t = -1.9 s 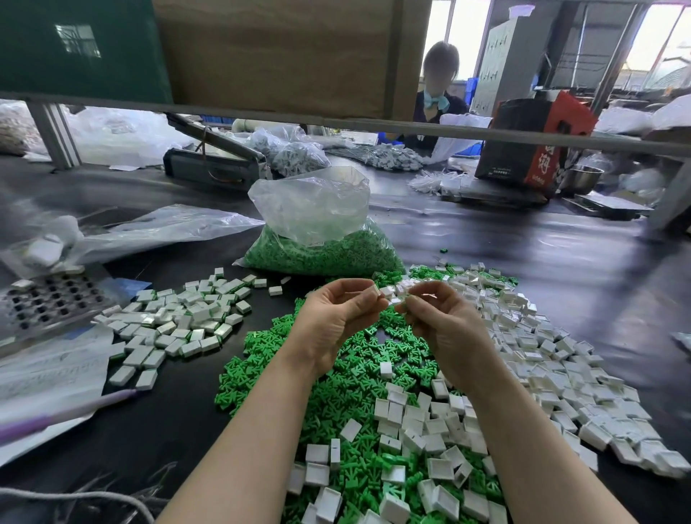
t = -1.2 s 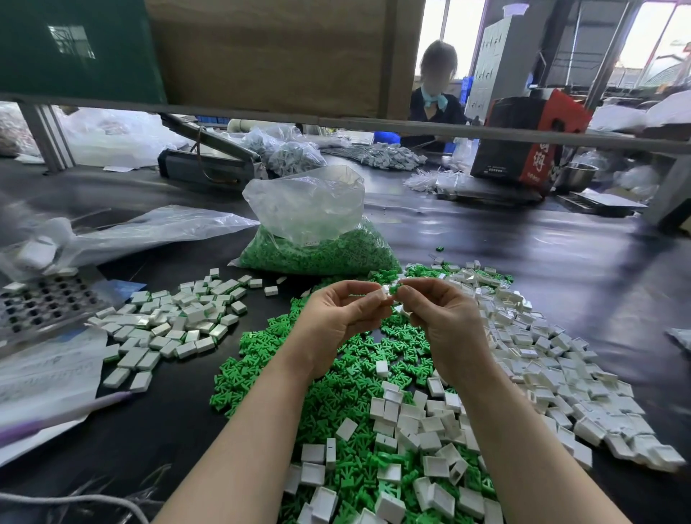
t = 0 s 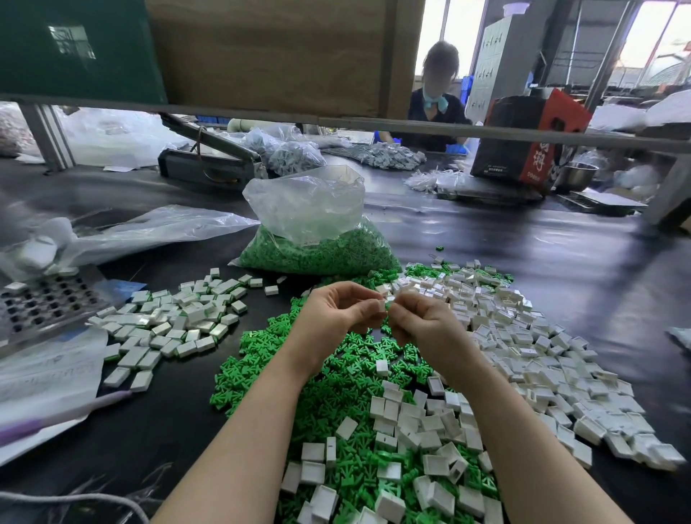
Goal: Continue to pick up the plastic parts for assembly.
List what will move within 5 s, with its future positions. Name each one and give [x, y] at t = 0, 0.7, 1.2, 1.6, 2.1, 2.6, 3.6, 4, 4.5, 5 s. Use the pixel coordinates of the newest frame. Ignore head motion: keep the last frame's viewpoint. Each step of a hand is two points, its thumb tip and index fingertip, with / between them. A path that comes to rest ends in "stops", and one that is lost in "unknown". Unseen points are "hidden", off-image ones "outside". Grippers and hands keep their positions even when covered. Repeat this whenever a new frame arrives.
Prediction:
white plastic housing: [383, 306] [381, 329] [382, 333] [383, 325] [387, 302] [381, 311] [380, 331] hidden hidden hidden
green plastic clip: [389, 308] [385, 329] [386, 333] [388, 325] [392, 310] [387, 311] [383, 329] hidden hidden hidden
left hand: [380, 305]/[382, 301] [382, 325]/[381, 342] [385, 331]/[378, 344] [384, 322]/[387, 340] [378, 311]/[390, 303] [381, 315]/[382, 309] [381, 328]/[382, 346] [380, 331]/[379, 350] stops
right hand: [389, 308]/[392, 325] [384, 330]/[392, 346] [386, 336]/[393, 350] [386, 326]/[386, 340] [397, 311]/[400, 331] [390, 311]/[394, 330] [383, 331]/[390, 347] [379, 336]/[390, 352] stops

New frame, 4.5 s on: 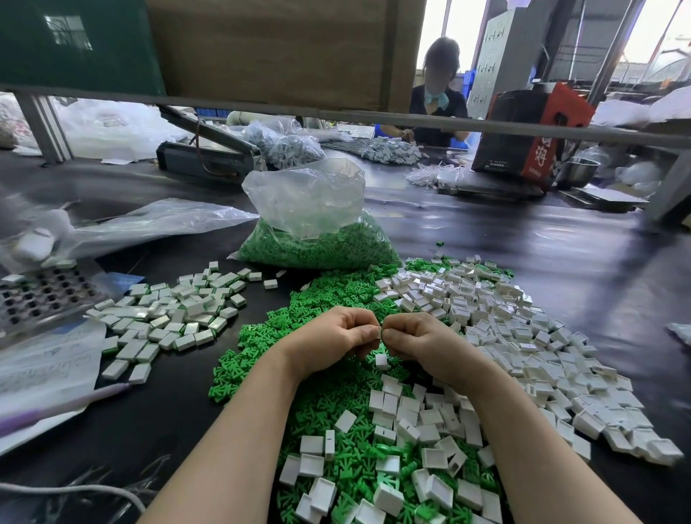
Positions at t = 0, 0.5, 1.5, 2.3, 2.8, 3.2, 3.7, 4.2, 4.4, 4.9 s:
left hand: [380, 330]/[378, 347] [379, 327]/[378, 344] [374, 321]/[373, 339] [377, 335]/[376, 349] [376, 332]/[377, 347] [373, 324]/[374, 340] [376, 329]/[375, 344] [375, 328]/[374, 345] [375, 325]/[378, 342] [378, 318]/[381, 317]
right hand: [377, 334]/[389, 352] [378, 332]/[387, 350] [376, 322]/[382, 347] [373, 339]/[388, 362] [373, 336]/[387, 360] [375, 325]/[379, 353] [375, 333]/[385, 356] [376, 331]/[388, 356] [377, 329]/[386, 354] [385, 305]/[381, 339]

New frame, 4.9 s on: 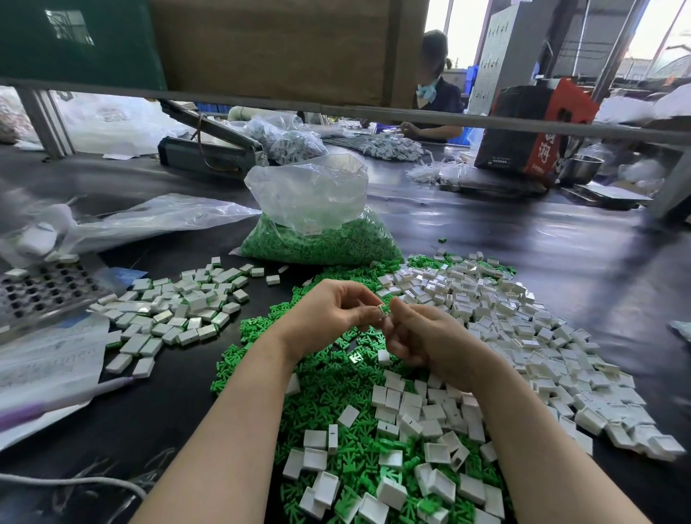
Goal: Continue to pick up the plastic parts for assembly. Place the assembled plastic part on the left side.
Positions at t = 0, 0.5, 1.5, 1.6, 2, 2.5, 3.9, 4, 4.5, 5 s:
white plastic housing: hidden hidden hidden hidden hidden hidden hidden hidden [396, 293] [378, 286]
left hand: [381, 313]/[384, 312] [387, 311]/[393, 304] [386, 308]/[387, 307] [386, 312]/[386, 307] [384, 320]/[387, 317] [382, 322]/[388, 322] [369, 327]/[371, 312] [369, 327]/[372, 313] [392, 315]/[402, 285] [385, 294]/[380, 285]
right hand: [388, 300]/[384, 335] [395, 297]/[376, 317] [396, 300]/[390, 308] [392, 302]/[389, 307] [384, 319]/[386, 320] [381, 320]/[388, 323] [433, 317]/[431, 310] [426, 318]/[423, 305] [393, 302]/[402, 283] [389, 331]/[390, 317]

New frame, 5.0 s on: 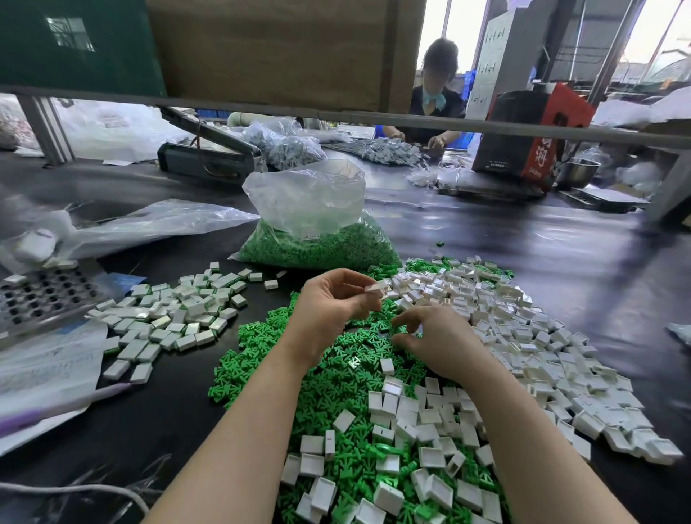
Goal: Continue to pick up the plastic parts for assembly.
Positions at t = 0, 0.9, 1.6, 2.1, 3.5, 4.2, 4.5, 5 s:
white plastic housing: [375, 290] [383, 287] [383, 291] [383, 292] [381, 322] stops
green plastic clip: hidden [397, 286] [391, 289] [390, 294] [385, 322] stops
left hand: [382, 298]/[377, 289] [380, 289]/[378, 291] [383, 296]/[379, 296] [382, 298]/[381, 297] [382, 320]/[376, 335] [385, 330]/[383, 339] [390, 333]/[390, 339] [381, 320]/[375, 333]
right hand: [386, 335]/[388, 321] [402, 290]/[401, 289] [393, 295]/[397, 292] [394, 292]/[394, 292] [382, 325]/[383, 339] [381, 334]/[372, 343] [381, 337]/[371, 346] [381, 322]/[383, 351]

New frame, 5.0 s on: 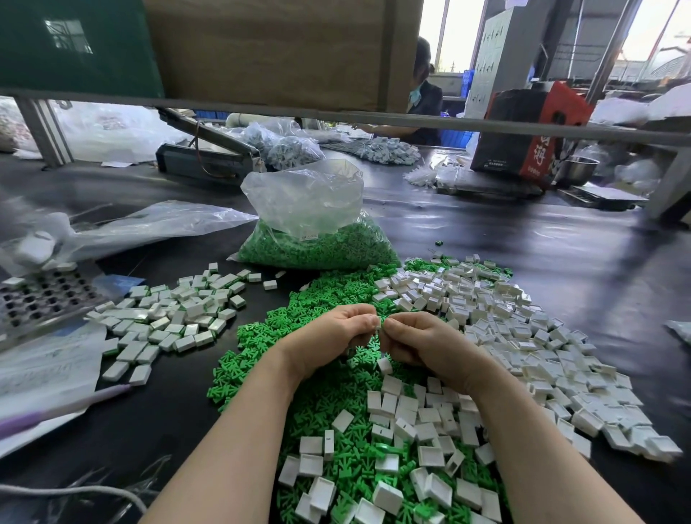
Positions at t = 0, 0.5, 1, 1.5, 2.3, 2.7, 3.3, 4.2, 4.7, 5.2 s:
white plastic housing: [379, 323] hidden hidden hidden hidden hidden [381, 310] [391, 304] stops
left hand: [380, 319]/[374, 332] [381, 330]/[377, 339] [383, 336]/[378, 349] [382, 320]/[387, 329] [382, 328]/[385, 338] [385, 328]/[384, 341] [378, 316]/[382, 316] [384, 307]/[390, 301] [386, 310]/[394, 302] [388, 313]/[397, 304]
right hand: [380, 322]/[383, 351] [382, 337]/[381, 348] [374, 342]/[390, 359] [382, 316]/[384, 345] [379, 325]/[392, 350] [380, 328]/[393, 352] [385, 306]/[389, 342] [395, 293]/[369, 324] [395, 298]/[376, 322] [397, 300]/[376, 320]

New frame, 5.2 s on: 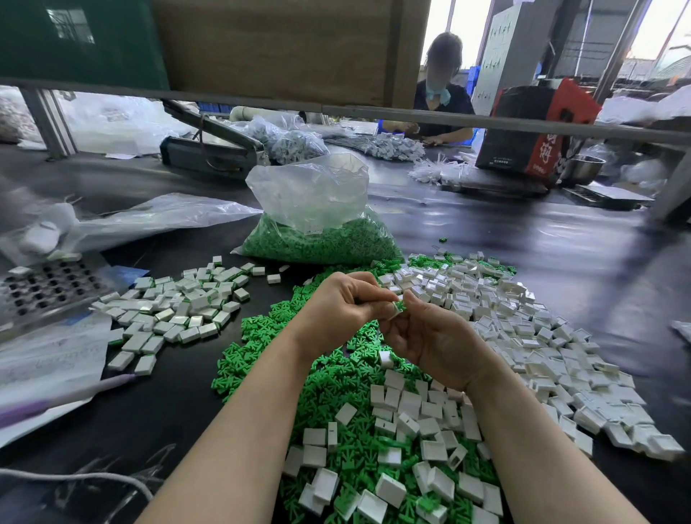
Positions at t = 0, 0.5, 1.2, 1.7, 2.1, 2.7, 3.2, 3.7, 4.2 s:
left hand: [393, 308]/[402, 299] [395, 307]/[404, 301] [393, 308]/[401, 302] [395, 304]/[403, 299] [395, 306]/[398, 306] [396, 309]/[396, 310] [397, 309]/[396, 312] [392, 307]/[393, 311] [395, 310]/[399, 314]
right hand: [402, 295]/[381, 315] [401, 295]/[382, 319] [401, 291]/[379, 317] [405, 282]/[380, 322] [403, 286]/[384, 321] [393, 297]/[384, 327] [392, 302]/[379, 323] [393, 292]/[378, 324] [388, 298]/[380, 322]

